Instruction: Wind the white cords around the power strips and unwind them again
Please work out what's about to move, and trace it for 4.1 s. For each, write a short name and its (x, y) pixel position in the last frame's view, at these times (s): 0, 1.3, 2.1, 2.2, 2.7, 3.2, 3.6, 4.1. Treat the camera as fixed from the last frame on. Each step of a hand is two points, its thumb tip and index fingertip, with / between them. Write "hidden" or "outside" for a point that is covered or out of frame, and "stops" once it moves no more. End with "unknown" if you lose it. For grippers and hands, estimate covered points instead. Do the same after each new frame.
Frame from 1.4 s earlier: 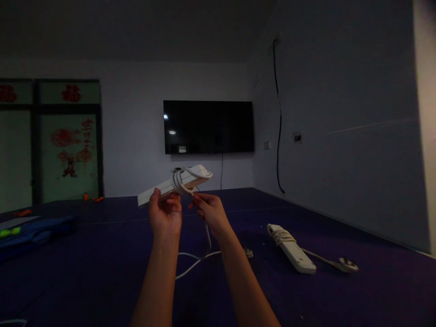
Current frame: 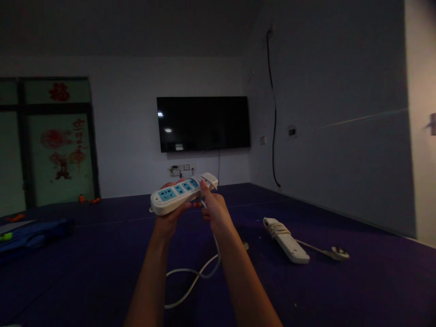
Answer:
white power strip with blue sockets and cord: (184, 193) (184, 194) (208, 183) (207, 184) (187, 208) (189, 210) (188, 207) (185, 203)
left hand: (190, 205)/(175, 187) (190, 210)/(175, 189) (183, 190)/(178, 182) (190, 190)/(184, 181) (197, 191)/(190, 183) (200, 196)/(194, 186) (197, 197)/(192, 185) (194, 196)/(184, 180)
right hand: (201, 180)/(197, 197) (200, 182)/(200, 196) (223, 175)/(217, 180) (219, 177)/(214, 178) (192, 193)/(184, 187) (195, 195)/(188, 190) (194, 194)/(189, 192) (191, 192)/(200, 211)

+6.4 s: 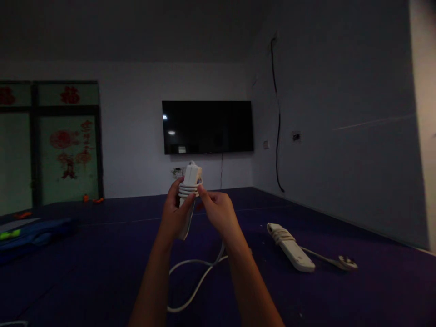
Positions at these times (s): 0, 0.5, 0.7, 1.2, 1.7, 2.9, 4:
white power strip with blue sockets and cord: (189, 198) (202, 189) (199, 197) (200, 192) (198, 188) (195, 194) (206, 187)
left hand: (194, 194)/(186, 178) (206, 200)/(199, 176) (204, 203)/(189, 176) (205, 211)/(195, 184) (197, 208)/(188, 179) (194, 204)/(193, 211) (195, 206)/(189, 183)
right hand: (198, 186)/(197, 206) (195, 189)/(195, 194) (201, 185)/(198, 197) (207, 181)/(204, 196) (202, 185)/(199, 189) (202, 188)/(198, 189) (202, 185)/(201, 204)

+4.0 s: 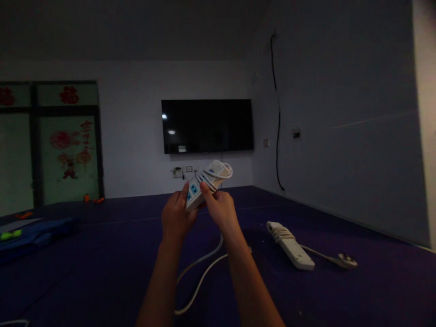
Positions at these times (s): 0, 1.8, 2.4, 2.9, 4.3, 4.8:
white power strip with blue sockets and cord: (204, 186) (196, 183) (201, 185) (205, 186) (200, 185) (205, 183)
right hand: (200, 184)/(200, 203) (206, 182)/(205, 207) (204, 182)/(205, 205) (212, 178)/(204, 195) (207, 182)/(200, 199) (207, 181)/(202, 193)

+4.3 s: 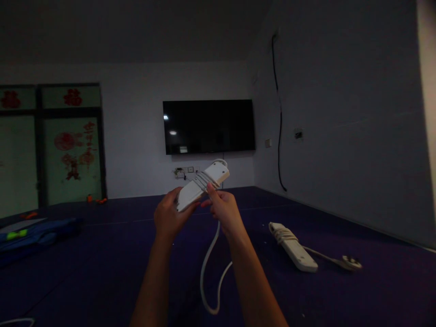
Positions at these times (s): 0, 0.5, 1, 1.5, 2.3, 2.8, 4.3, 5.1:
white power strip with blue sockets and cord: (202, 185) (207, 184) (200, 186) (200, 184) (212, 188) (210, 188) (203, 186) (198, 186)
left hand: (196, 204)/(186, 192) (200, 201)/(188, 187) (194, 207)/(190, 198) (197, 202)/(189, 196) (197, 203)/(193, 193) (195, 197)/(195, 191) (197, 204)/(190, 191) (188, 193)/(191, 201)
right hand: (208, 183)/(202, 200) (208, 182)/(204, 194) (208, 181)/(203, 193) (209, 181)/(204, 194) (212, 179)/(209, 196) (217, 176)/(213, 195) (211, 181)/(205, 197) (210, 182)/(202, 200)

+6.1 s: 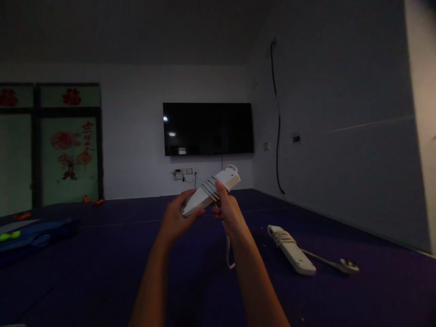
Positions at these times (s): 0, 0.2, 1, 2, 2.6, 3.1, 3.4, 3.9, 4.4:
white power strip with blue sockets and cord: (209, 191) (208, 190) (203, 187) (208, 187) (205, 189) (195, 184) (201, 187) (208, 188) (214, 187)
left hand: (204, 211)/(197, 192) (205, 212)/(195, 191) (201, 204)/(190, 193) (198, 195)/(193, 191) (188, 191)/(194, 195) (182, 189)/(184, 191) (194, 197)/(187, 189) (204, 204)/(195, 189) (209, 207)/(198, 188)

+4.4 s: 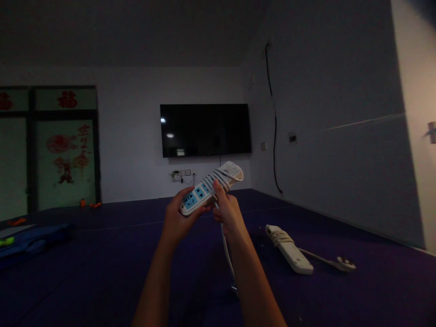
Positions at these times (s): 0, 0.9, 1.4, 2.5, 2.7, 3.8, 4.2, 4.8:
white power strip with blue sockets and cord: (210, 188) (205, 185) (201, 185) (210, 186) (204, 188) (206, 187) (205, 188) (202, 188)
left hand: (205, 208)/(195, 190) (200, 201)/(191, 194) (198, 201)/(187, 191) (198, 195)/(196, 193) (193, 196)/(189, 193) (200, 206)/(186, 185) (178, 186)/(193, 194) (186, 190)/(192, 198)
right hand: (215, 180)/(210, 201) (216, 180)/(206, 205) (214, 184)/(205, 209) (218, 179)/(214, 201) (214, 181)/(209, 204) (216, 179)/(209, 197) (214, 179)/(209, 196) (210, 182)/(204, 196)

